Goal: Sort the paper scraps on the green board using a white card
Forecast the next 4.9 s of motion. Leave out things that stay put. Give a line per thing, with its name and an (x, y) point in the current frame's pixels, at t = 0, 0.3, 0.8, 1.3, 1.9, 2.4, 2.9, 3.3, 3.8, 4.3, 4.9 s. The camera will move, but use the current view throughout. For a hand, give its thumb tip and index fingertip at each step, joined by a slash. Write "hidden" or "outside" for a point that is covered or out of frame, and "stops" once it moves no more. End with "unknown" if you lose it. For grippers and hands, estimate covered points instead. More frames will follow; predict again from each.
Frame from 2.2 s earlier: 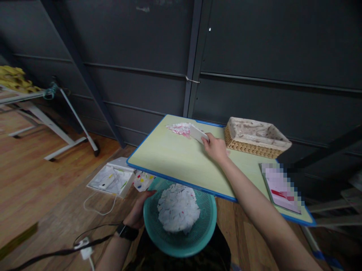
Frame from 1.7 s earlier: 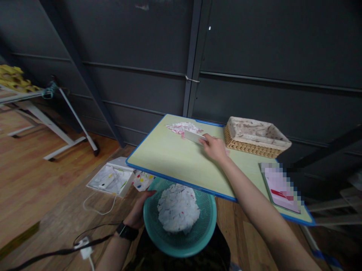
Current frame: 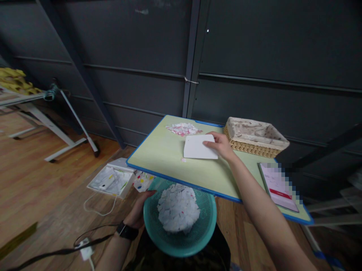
white card: (200, 147) (201, 149) (203, 144) (206, 144) (207, 145) (204, 144) (213, 136) (204, 149) (197, 156) (192, 163) (201, 133)
small white paper scrap: (184, 160) (183, 159) (187, 152) (189, 151) (189, 151) (189, 151) (189, 151) (190, 161) (183, 174) hidden hidden
right hand: (204, 143)/(204, 140) (204, 145)/(204, 142) (207, 141)/(207, 138) (210, 140)/(209, 138) (210, 141)/(209, 139) (209, 141)/(207, 137) (219, 134)/(220, 131) (210, 148)/(213, 145) (204, 159)/(211, 153) (201, 161)/(204, 156) (205, 139)/(205, 138)

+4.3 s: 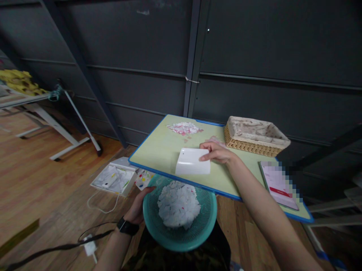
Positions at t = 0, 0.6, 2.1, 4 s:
white card: (193, 162) (202, 133) (189, 140) (182, 144)
right hand: (202, 159)/(205, 154) (206, 138)/(206, 138) (197, 143)/(196, 144) (189, 154)/(184, 148)

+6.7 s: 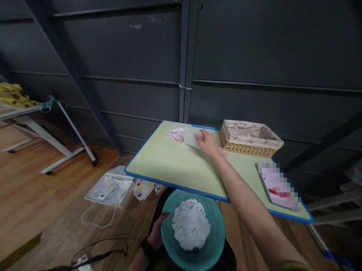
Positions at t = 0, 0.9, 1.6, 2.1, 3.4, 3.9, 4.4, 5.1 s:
white card: (192, 139) (193, 141) (205, 137) (204, 134) (201, 141) (195, 143) (184, 162) (178, 160)
teal plastic basket of white paper scraps: (193, 229) (193, 229) (189, 224) (188, 223) (180, 217) stops
small bunch of white paper scraps: hidden hidden (188, 150) (188, 150) (188, 150) (184, 155) (178, 175) hidden
left hand: (171, 214)/(178, 212) (171, 213)/(178, 210) (168, 211)/(175, 208) (166, 208)/(171, 205) (157, 198)/(157, 188) (155, 198)/(158, 192) stops
right hand: (197, 135)/(198, 135) (197, 136)/(197, 137) (211, 132)/(211, 134) (209, 131)/(210, 132) (204, 135)/(205, 137) (200, 140)/(204, 140) (189, 161)/(190, 158) (183, 155)/(183, 155)

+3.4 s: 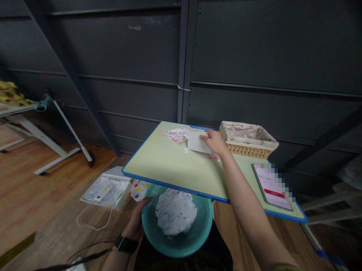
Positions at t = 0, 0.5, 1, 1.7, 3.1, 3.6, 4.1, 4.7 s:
white card: (199, 142) (193, 143) (182, 163) (176, 161) (202, 122) (203, 126) (201, 143) (196, 196)
small bunch of white paper scraps: (186, 151) (182, 156) (176, 176) hidden hidden hidden hidden hidden
right hand: (202, 136)/(203, 138) (198, 141)/(201, 141) (187, 162)/(188, 159) (181, 155)/(181, 156) (206, 119)/(207, 119) (207, 123)/(208, 123) (207, 142)/(208, 144) (211, 203)/(208, 203)

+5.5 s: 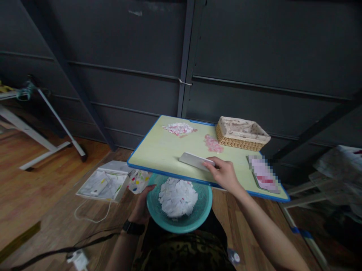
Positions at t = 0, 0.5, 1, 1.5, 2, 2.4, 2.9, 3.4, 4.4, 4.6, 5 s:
white card: (195, 161) (196, 127) (196, 127) (199, 130) stops
teal plastic basket of white paper scraps: (179, 201) (181, 204) (184, 209) stops
left hand: (158, 187)/(160, 181) (161, 190)/(165, 186) (166, 201)/(169, 196) stops
right hand: (205, 162)/(203, 163) (202, 126)/(202, 127) (202, 127)/(201, 127) (204, 127)/(205, 127) (203, 127)/(204, 127) (203, 128)/(203, 128) (206, 126)/(207, 127) (202, 128)/(203, 128) (205, 127)/(207, 128) stops

